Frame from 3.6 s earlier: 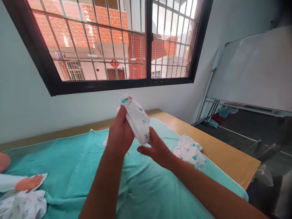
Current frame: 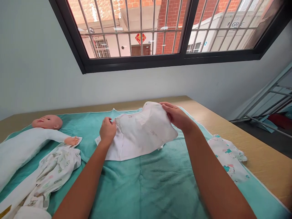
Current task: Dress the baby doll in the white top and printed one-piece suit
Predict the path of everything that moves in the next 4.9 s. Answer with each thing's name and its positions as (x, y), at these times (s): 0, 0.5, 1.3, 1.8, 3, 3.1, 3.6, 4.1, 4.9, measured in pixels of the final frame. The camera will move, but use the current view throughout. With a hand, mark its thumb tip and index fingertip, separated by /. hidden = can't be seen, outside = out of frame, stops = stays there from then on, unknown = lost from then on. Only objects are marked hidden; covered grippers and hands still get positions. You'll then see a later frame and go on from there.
white baby top with printed sleeves: (139, 134) (131, 141) (133, 137) (139, 135) (136, 130) stops
baby doll with white cloth body: (25, 146) (25, 146) (25, 146) (25, 146) (25, 146) (25, 146) (18, 148) (87, 127) (145, 132)
left hand: (113, 121)/(111, 120) (139, 127)/(139, 127) (146, 132)/(147, 129) (151, 140)/(151, 132) unknown
right hand: (163, 107)/(159, 107) (154, 141)/(153, 137) (154, 122)/(157, 124) (167, 122)/(168, 122) (79, 119)/(74, 126) (68, 119)/(65, 126) unknown

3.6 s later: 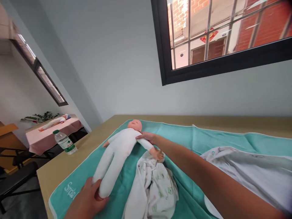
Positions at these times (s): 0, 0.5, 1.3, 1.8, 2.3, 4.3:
white baby top with printed sleeves: (251, 178) (251, 178) (251, 178) (236, 200) (240, 192) (240, 188)
baby doll with white cloth body: (122, 145) (191, 155) outside outside outside outside
left hand: (106, 196)/(105, 187) outside unknown

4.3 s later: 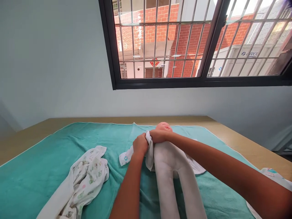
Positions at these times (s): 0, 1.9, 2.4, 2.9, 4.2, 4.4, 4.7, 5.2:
white baby top with printed sleeves: (151, 155) (181, 152) (181, 154) (185, 147) (175, 136) (173, 138) (176, 141) (171, 142)
baby doll with white cloth body: (170, 158) (188, 167) (164, 156) (163, 156) (173, 159) stops
left hand: (147, 136)/(148, 139) (190, 153)/(192, 151) (175, 141)/(176, 140) (163, 133)/(165, 132) (159, 130)/(160, 128) (156, 129)/(158, 125) (163, 132)/(163, 132) (156, 139)/(155, 137)
right hand: (146, 132)/(146, 131) (189, 143)/(188, 141) (187, 136)/(188, 136) (191, 125)/(193, 128) (166, 148)/(167, 145) (172, 156)/(176, 151) (170, 164)/(173, 166) (214, 179)/(197, 179)

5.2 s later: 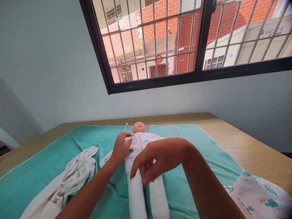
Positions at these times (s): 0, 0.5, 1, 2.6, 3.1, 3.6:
white baby top with printed sleeves: (141, 143) (136, 150) (138, 159) stops
white suit with teal animal print: (258, 198) (258, 198) (258, 198) outside outside hidden
left hand: (132, 140)/(134, 139) (118, 160)/(119, 163) (132, 165)/(123, 153) outside unknown
right hand: (145, 178)/(134, 178) (140, 150)/(137, 138) (179, 173)/(167, 169) outside unknown

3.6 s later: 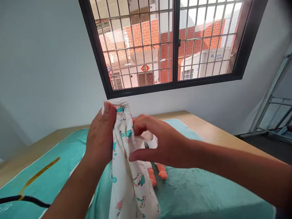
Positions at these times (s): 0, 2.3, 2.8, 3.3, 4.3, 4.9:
white suit with teal animal print: (129, 167) hidden hidden (135, 166) (151, 128) (148, 129)

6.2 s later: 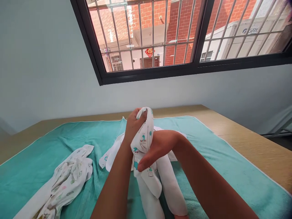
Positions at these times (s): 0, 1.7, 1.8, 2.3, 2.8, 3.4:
white suit with teal animal print: (145, 146) outside outside outside (181, 158) (173, 176)
left hand: (149, 109)/(147, 116) outside outside outside (181, 135)/(177, 136) (157, 121)/(158, 126)
right hand: (140, 174)/(143, 165) outside outside (218, 209)/(191, 189) (182, 154)/(171, 143) (186, 162)/(164, 150)

